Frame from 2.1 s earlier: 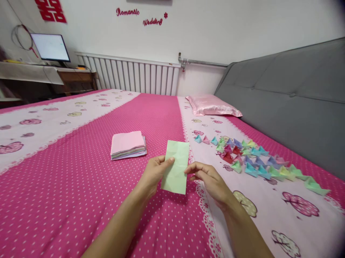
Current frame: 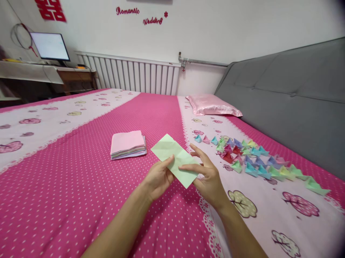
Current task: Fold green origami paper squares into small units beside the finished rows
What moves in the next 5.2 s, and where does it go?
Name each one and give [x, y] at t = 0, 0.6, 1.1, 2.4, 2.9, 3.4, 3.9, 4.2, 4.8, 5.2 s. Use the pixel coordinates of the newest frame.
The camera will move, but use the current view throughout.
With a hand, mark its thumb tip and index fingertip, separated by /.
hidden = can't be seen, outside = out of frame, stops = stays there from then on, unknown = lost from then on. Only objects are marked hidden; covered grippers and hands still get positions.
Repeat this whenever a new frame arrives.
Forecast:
light green origami paper: [175, 159] [177, 155] [177, 155] [179, 150] [184, 153] [188, 157] [187, 155] [189, 156] [198, 177] [189, 180]
left hand: [175, 155]/[182, 153] [180, 157]/[188, 156] [185, 165]/[190, 163] [176, 155]/[176, 164] [180, 159]/[179, 167] [183, 161]/[182, 169] [183, 162]/[181, 164] [183, 162]/[182, 167] [176, 155]/[190, 176] [182, 164]/[188, 173]
right hand: [188, 172]/[181, 166] [191, 164]/[191, 164] [189, 165]/[195, 160] [189, 168]/[190, 162] [188, 168]/[185, 160] [192, 164]/[189, 166] [191, 163]/[188, 164] [192, 164]/[189, 162] [192, 168]/[191, 164] [191, 170]/[187, 160]

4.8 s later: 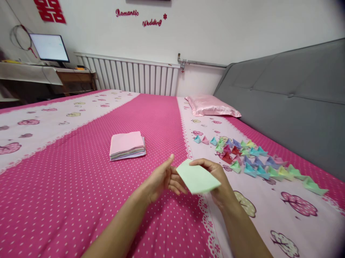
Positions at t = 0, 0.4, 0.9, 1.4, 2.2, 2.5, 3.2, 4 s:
light green origami paper: [197, 178] [188, 181] [180, 167] [180, 162] [183, 161] [182, 159] [182, 152] [188, 166]
left hand: [175, 156]/[189, 176] [181, 165]/[186, 174] [174, 158]/[181, 162] [179, 161]/[187, 167] [190, 174]/[193, 173] [185, 165]/[186, 164] [177, 158]/[176, 161] [182, 162]/[181, 166]
right hand: [191, 169]/[190, 165] [190, 171]/[185, 161] [190, 177]/[181, 167] [187, 175]/[183, 168] [188, 167]/[194, 157] [190, 168]/[189, 161] [194, 164]/[194, 157] [197, 163]/[193, 156]

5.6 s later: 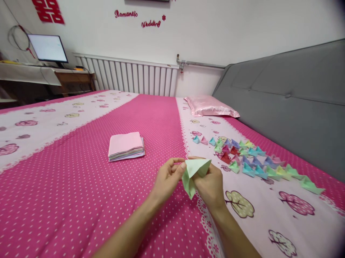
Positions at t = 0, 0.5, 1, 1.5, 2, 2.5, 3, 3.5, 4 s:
light green origami paper: [194, 174] [188, 176] [186, 170] [180, 164] [188, 175] [187, 176] [186, 175] [182, 171] [181, 171]
left hand: [187, 166]/[185, 161] [181, 175]/[188, 156] [182, 170]/[182, 148] [183, 166]/[173, 145] [189, 172]/[185, 156] [186, 167]/[189, 168] [182, 162]/[188, 169] [186, 169]/[184, 173] [181, 164]/[181, 161]
right hand: [189, 168]/[189, 160] [190, 170]/[184, 159] [196, 171]/[184, 155] [193, 178]/[183, 153] [194, 164]/[191, 164] [191, 166]/[188, 165] [195, 161]/[191, 158] [188, 166]/[185, 161] [189, 167]/[186, 166]

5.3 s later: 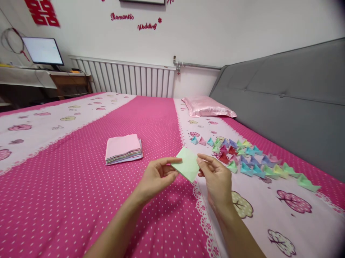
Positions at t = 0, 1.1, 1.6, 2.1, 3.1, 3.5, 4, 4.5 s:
light green origami paper: [187, 165] [185, 164] [182, 162] [182, 168] [178, 184] [176, 180] [183, 182] [181, 158]
left hand: [182, 176]/[182, 162] [182, 171]/[182, 160] [177, 165]/[178, 160] [178, 166]/[180, 164] [179, 167]/[179, 171] [173, 162]/[176, 171] [177, 167]/[175, 176] [174, 162]/[173, 166]
right hand: [199, 159]/[199, 155] [198, 159]/[196, 155] [196, 161]/[191, 157] [188, 166]/[187, 167] [182, 172]/[184, 164] [184, 170]/[184, 164] [191, 163]/[189, 159] [186, 167]/[192, 153]

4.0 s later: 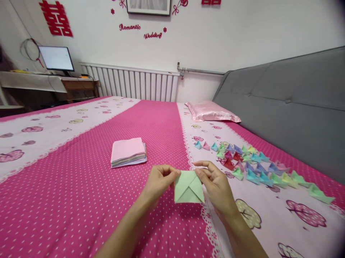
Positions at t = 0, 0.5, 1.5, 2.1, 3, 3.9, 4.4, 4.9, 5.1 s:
light green origami paper: [189, 187] [187, 163] [184, 166] [180, 178] [181, 180] [183, 189] [187, 177] [185, 179] [184, 179]
left hand: [183, 172]/[181, 181] [180, 167]/[179, 170] [184, 173]/[185, 167] [183, 174]/[183, 172] [176, 176]/[181, 173] [188, 179]/[187, 175] [176, 162]/[188, 166] [184, 167]/[193, 171] [183, 166]/[193, 170]
right hand: [197, 168]/[195, 164] [192, 172]/[197, 159] [195, 174]/[197, 158] [199, 171]/[192, 169] [190, 188]/[188, 176] [188, 182]/[184, 181] [192, 175]/[192, 166] [190, 174]/[198, 162] [191, 172]/[193, 169]

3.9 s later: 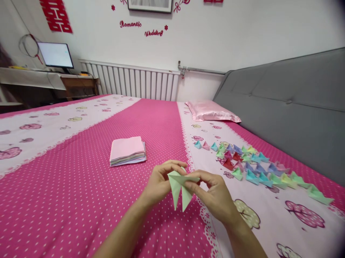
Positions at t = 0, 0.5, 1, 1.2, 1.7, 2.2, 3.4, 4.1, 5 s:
light green origami paper: [182, 188] [186, 176] [184, 178] [184, 178] [183, 177] [186, 186] [185, 169] [192, 167] [198, 169]
left hand: [187, 178]/[186, 175] [175, 161]/[188, 165] [184, 167]/[192, 171] [183, 166]/[192, 169] [190, 177]/[191, 173] [194, 184]/[191, 187] [179, 169]/[180, 166] [182, 174]/[183, 173] [186, 170]/[189, 174]
right hand: [187, 181]/[183, 180] [191, 175]/[192, 166] [190, 174]/[197, 161] [191, 172]/[193, 168] [195, 170]/[196, 176] [188, 176]/[187, 174] [192, 173]/[192, 159] [195, 170]/[194, 161] [192, 174]/[190, 169]

